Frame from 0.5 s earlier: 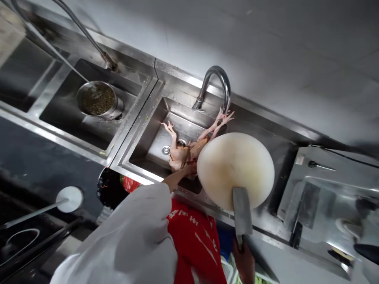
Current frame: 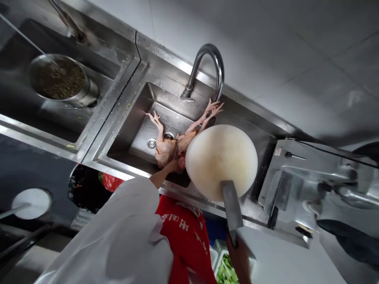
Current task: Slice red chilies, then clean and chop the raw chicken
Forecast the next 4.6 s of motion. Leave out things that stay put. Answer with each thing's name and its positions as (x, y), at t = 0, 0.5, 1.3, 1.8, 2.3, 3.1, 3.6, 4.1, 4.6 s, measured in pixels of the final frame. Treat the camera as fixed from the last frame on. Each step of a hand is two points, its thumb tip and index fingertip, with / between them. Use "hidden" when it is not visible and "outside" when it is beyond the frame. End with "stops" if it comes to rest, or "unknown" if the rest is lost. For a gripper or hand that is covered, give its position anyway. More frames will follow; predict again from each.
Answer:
steel cleaver: (232, 207) (233, 205) (253, 221) (278, 237) (274, 240) (259, 215) (249, 208) (213, 160) (217, 146)
whole raw chicken: (167, 153) (170, 157) (324, 232) hidden hidden (244, 168) (237, 163) (238, 166) (244, 158)
right hand: (227, 235)/(230, 242) (228, 229)/(228, 232) (239, 233)/(236, 232) (253, 243)/(246, 238) (251, 247)/(244, 239) (249, 225)/(244, 222) (237, 224)/(235, 217) (216, 178)/(216, 175) (221, 164)/(221, 163)

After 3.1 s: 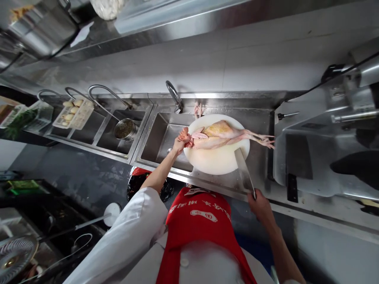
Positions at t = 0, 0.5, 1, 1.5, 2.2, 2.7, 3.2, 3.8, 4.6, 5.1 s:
steel cleaver: (244, 171) (225, 158) (197, 136) (196, 126) (180, 139) (178, 136) (188, 144) (175, 133) (179, 137) (183, 148)
left hand: (192, 137)/(190, 135) (177, 146)/(179, 147) (180, 151)/(180, 151) (183, 146)/(182, 147) (182, 147)/(181, 147) (183, 148)/(181, 149) (185, 149)/(182, 149) (183, 149)/(181, 150) (182, 150)/(182, 152) (185, 157)/(184, 158)
right hand: (249, 192)/(249, 193) (223, 181)/(227, 181) (202, 150)/(206, 152) (203, 139)/(207, 141) (188, 150)/(194, 153) (187, 147)/(193, 150) (196, 154)/(201, 157) (184, 144)/(190, 147) (187, 148)/(193, 151) (193, 157)/(200, 159)

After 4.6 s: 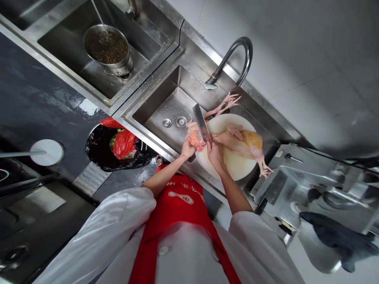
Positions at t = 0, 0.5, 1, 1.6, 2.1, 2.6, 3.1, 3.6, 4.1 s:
steel cleaver: (201, 124) (201, 140) (199, 133) (197, 131) (197, 135) (195, 131) (200, 143) (195, 135) (214, 160)
left hand: (201, 143)/(195, 142) (199, 150)/(194, 150) (189, 149)/(187, 146) (198, 146)/(190, 140) (199, 147)/(192, 140) (199, 148)/(192, 140) (195, 148)/(189, 140) (195, 151)/(190, 142) (193, 155)/(188, 146)
right hand: (208, 144)/(209, 148) (212, 159)/(214, 162) (207, 151)/(210, 154) (207, 150)/(210, 153) (207, 155)/(210, 159) (205, 147)/(207, 149) (213, 159)/(216, 161) (206, 150)/(210, 152) (226, 177)/(230, 181)

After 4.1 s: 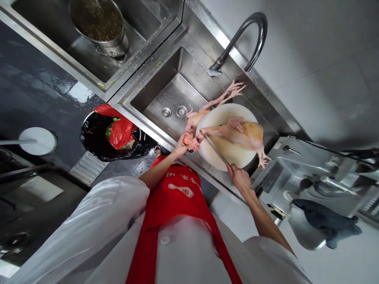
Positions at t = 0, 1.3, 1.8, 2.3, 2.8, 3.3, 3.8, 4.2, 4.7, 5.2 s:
steel cleaver: (216, 150) hidden (235, 182) (239, 170) (237, 170) (238, 170) (238, 169) (239, 168) (236, 172) (235, 172)
whole raw chicken: (244, 134) (243, 132) (251, 135) (248, 132) (247, 131) (250, 112) (246, 122) (247, 128) (247, 138) (245, 139)
left hand: (195, 144)/(190, 135) (211, 132)/(212, 130) (232, 132)/(228, 132) (219, 126)/(212, 127) (228, 139)/(242, 126) (239, 116)/(246, 106) (238, 129)/(243, 113) (236, 142)/(244, 122) (266, 130)/(262, 127) (271, 129)/(264, 126)

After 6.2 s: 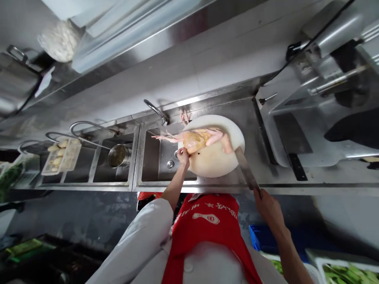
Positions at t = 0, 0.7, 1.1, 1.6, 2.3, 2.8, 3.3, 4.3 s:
steel cleaver: (246, 169) (198, 158) (191, 157) (187, 152) (194, 156) (190, 155) stops
left hand: (187, 147)/(186, 150) (191, 156)/(189, 156) (192, 157)/(190, 157) (193, 158)/(190, 159) (195, 160)/(192, 161) (196, 162)/(193, 161) (194, 159)/(194, 158) (195, 159)/(196, 163)
right hand: (255, 191)/(256, 197) (210, 173)/(217, 176) (198, 166)/(206, 167) (199, 163)/(205, 164) (202, 164)/(209, 164) (202, 165)/(207, 163) (202, 162)/(206, 162) (202, 160)/(207, 159)

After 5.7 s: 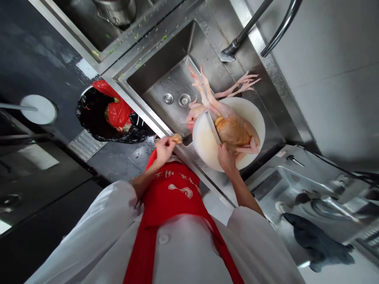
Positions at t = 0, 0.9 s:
steel cleaver: (213, 129) (209, 190)
left hand: (172, 141)/(174, 141) (204, 83)/(201, 80)
right hand: (220, 147)/(221, 149) (197, 202)/(195, 205)

